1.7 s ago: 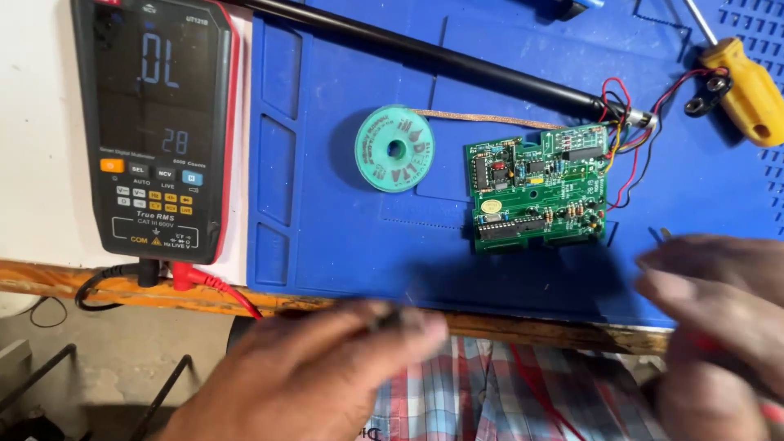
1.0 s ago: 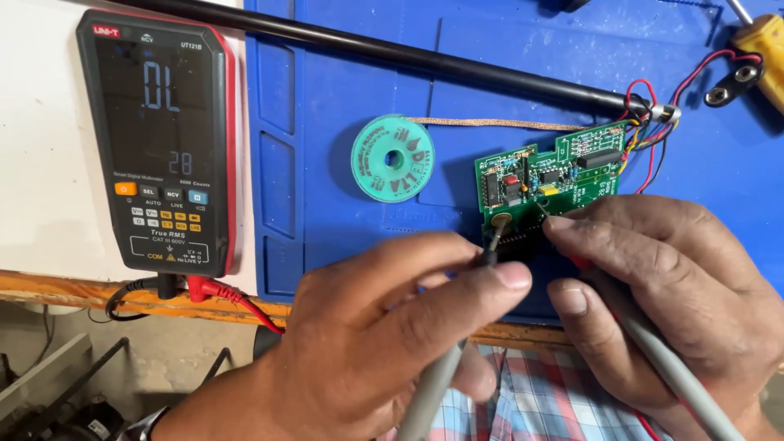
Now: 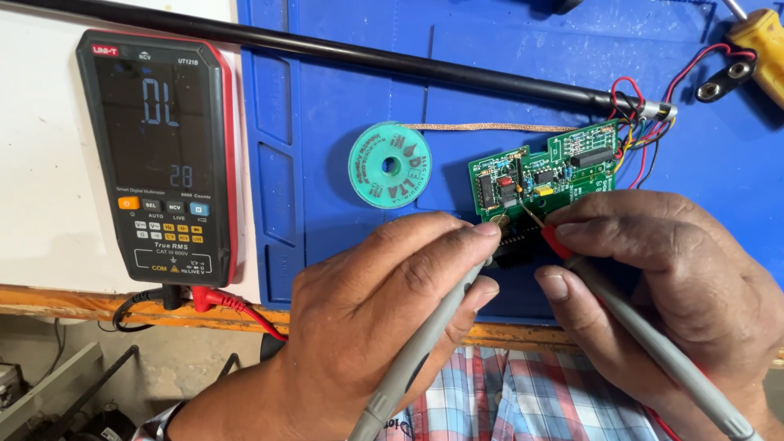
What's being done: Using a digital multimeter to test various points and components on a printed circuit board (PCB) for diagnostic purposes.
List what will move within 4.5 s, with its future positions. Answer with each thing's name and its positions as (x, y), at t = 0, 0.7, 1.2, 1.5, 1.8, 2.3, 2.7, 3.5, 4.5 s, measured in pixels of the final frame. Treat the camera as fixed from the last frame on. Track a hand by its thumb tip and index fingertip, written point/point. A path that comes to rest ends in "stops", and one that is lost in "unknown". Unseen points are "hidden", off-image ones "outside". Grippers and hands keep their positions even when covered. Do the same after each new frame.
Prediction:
grey multimeter probe with black tip: (425, 338) (420, 338) (418, 335) (416, 334) (416, 332) (438, 327) (450, 297) (439, 322) (417, 315)
grey multimeter probe with red tip: (635, 322) (633, 319) (632, 318) (629, 317) (623, 319) (615, 287) (624, 248) (622, 283) (628, 328)
left hand: (489, 279)/(488, 231) (487, 274)/(486, 229) (484, 270)/(482, 226) (484, 267)/(486, 226) (484, 266)/(484, 225) (492, 275)/(489, 233) (490, 259)/(484, 224) (497, 268)/(488, 226) (481, 262)/(484, 221)
right hand: (544, 271)/(566, 237) (542, 266)/(564, 235) (541, 266)/(565, 232) (539, 257)/(565, 232) (535, 252)/(559, 238) (557, 258)/(568, 217) (573, 235)/(573, 201) (559, 251)/(571, 215) (540, 239)/(553, 236)

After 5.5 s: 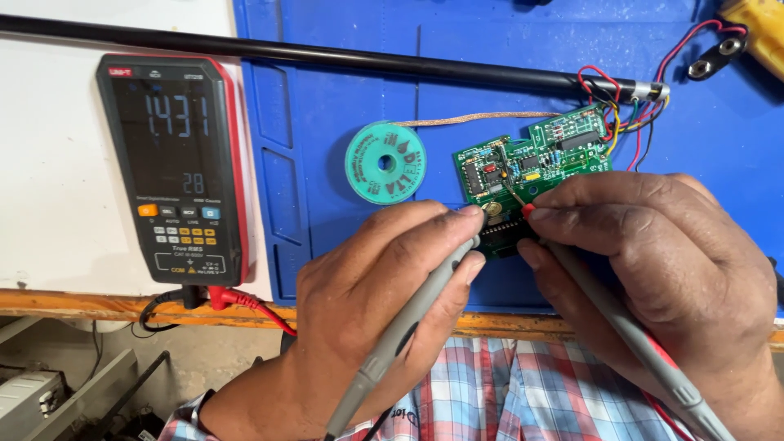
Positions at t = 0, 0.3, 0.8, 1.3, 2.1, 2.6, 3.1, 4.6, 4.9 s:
grey multimeter probe with black tip: (414, 309) (426, 317) (423, 318) (401, 310) (402, 318) (389, 327) (422, 288) (507, 243) (510, 241)
grey multimeter probe with red tip: (608, 306) (607, 273) (609, 273) (607, 311) (616, 309) (621, 309) (725, 328) (572, 301) (572, 295)
green printed circuit board: (535, 181) (535, 181) (535, 181) (535, 181) (535, 181) (535, 181) (535, 181) (642, 131) (649, 132)
left hand: (473, 256)/(472, 218) (483, 266)/(470, 224) (478, 260)/(465, 217) (466, 256)/(467, 212) (468, 262)/(466, 218) (455, 280)/(451, 224) (469, 262)/(467, 226) (558, 178)/(569, 177) (568, 186)/(567, 179)
right hand: (528, 226)/(542, 229) (556, 252)/(556, 203) (551, 238)/(554, 200) (524, 234)/(544, 234) (530, 240)/(559, 229) (533, 242)/(565, 229) (643, 277)/(679, 226) (525, 240)/(547, 222) (538, 226)/(558, 217)

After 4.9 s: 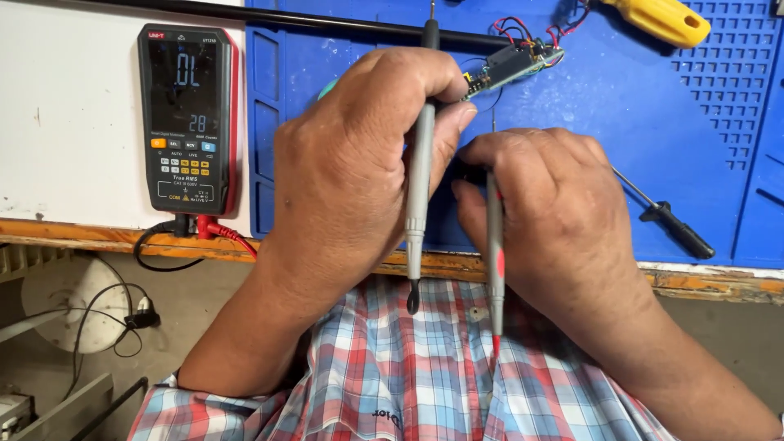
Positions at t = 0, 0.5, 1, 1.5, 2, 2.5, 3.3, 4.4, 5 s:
grey multimeter probe with black tip: (421, 149) (474, 222) (437, 239) (428, 238) (424, 236) (433, 290) (458, 301) (506, 302) (509, 327)
grey multimeter probe with red tip: (495, 233) (700, 237) (687, 170) (649, 170) (649, 186) (614, 272) (627, 275) (672, 314) (657, 299)
green printed circuit board: (510, 69) (492, 139) (487, 149) stops
small metal slide switch: hidden hidden (595, 112) (602, 113) (583, 158) (563, 206) stops
left hand: (462, 110)/(449, 90) (478, 173)/(487, 191) (470, 227)/(460, 209) (467, 241)/(453, 208) (463, 217)/(449, 196) (486, 252)/(474, 240) (497, 254)/(510, 208) (539, 254)/(551, 229) (548, 256)/(556, 229)
right hand: (469, 178)/(478, 163) (628, 163)/(666, 133) (625, 128)/(670, 96) (601, 128)/(638, 107) (607, 132)/(638, 110) (584, 228)/(599, 222) (582, 231)/(626, 222) (585, 254)/(593, 240) (594, 267)/(595, 235)

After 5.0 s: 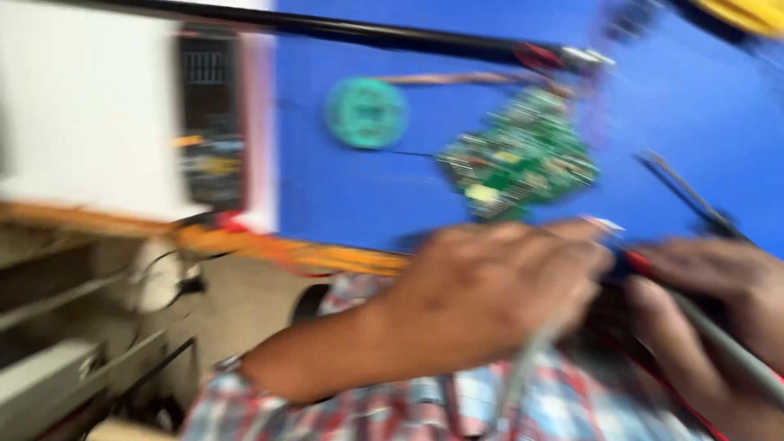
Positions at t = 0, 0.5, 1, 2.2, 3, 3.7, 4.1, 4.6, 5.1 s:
grey multimeter probe with black tip: (533, 355) (571, 329) (565, 329) (534, 318) (542, 308) (543, 310) (541, 305) (520, 296) (576, 296)
grey multimeter probe with red tip: (717, 337) (694, 287) (676, 246) (753, 363) (738, 350) (739, 346) (699, 316) (668, 305) (713, 322)
small metal slide switch: (606, 227) (606, 227) (606, 227) (621, 215) (622, 207) (624, 205) (623, 206) (602, 206) (628, 229)
left hand: (585, 281)/(598, 252) (587, 270)/(579, 278) (592, 271)/(582, 249) (590, 265)/(598, 239) (586, 261)/(601, 227) (584, 250)/(604, 225) (581, 255)/(600, 232) (562, 237)/(598, 219) (583, 200)/(610, 207)

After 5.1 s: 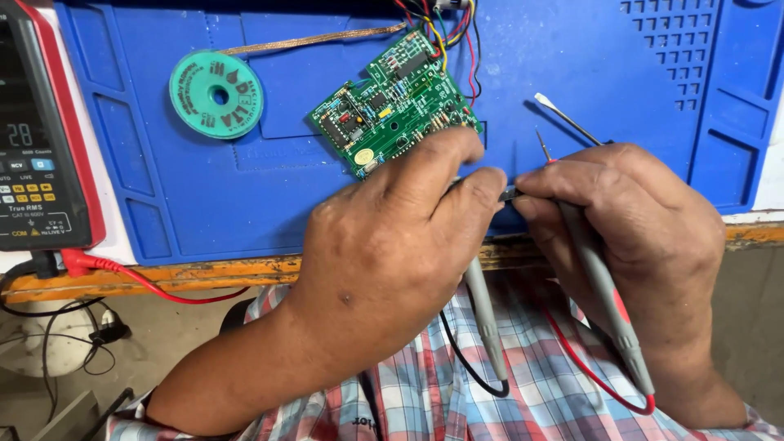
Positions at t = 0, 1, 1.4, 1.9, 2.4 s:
grey multimeter probe with red tip: (597, 269) (611, 281) (626, 285) (598, 291) (582, 282)
small metal slide switch: (510, 192) (517, 201) (521, 204) (518, 206) (507, 195)
left hand: (463, 170)/(487, 174) (490, 194)/(504, 183) (516, 209)/(507, 189) (501, 198)/(507, 191) (479, 185)/(480, 211)

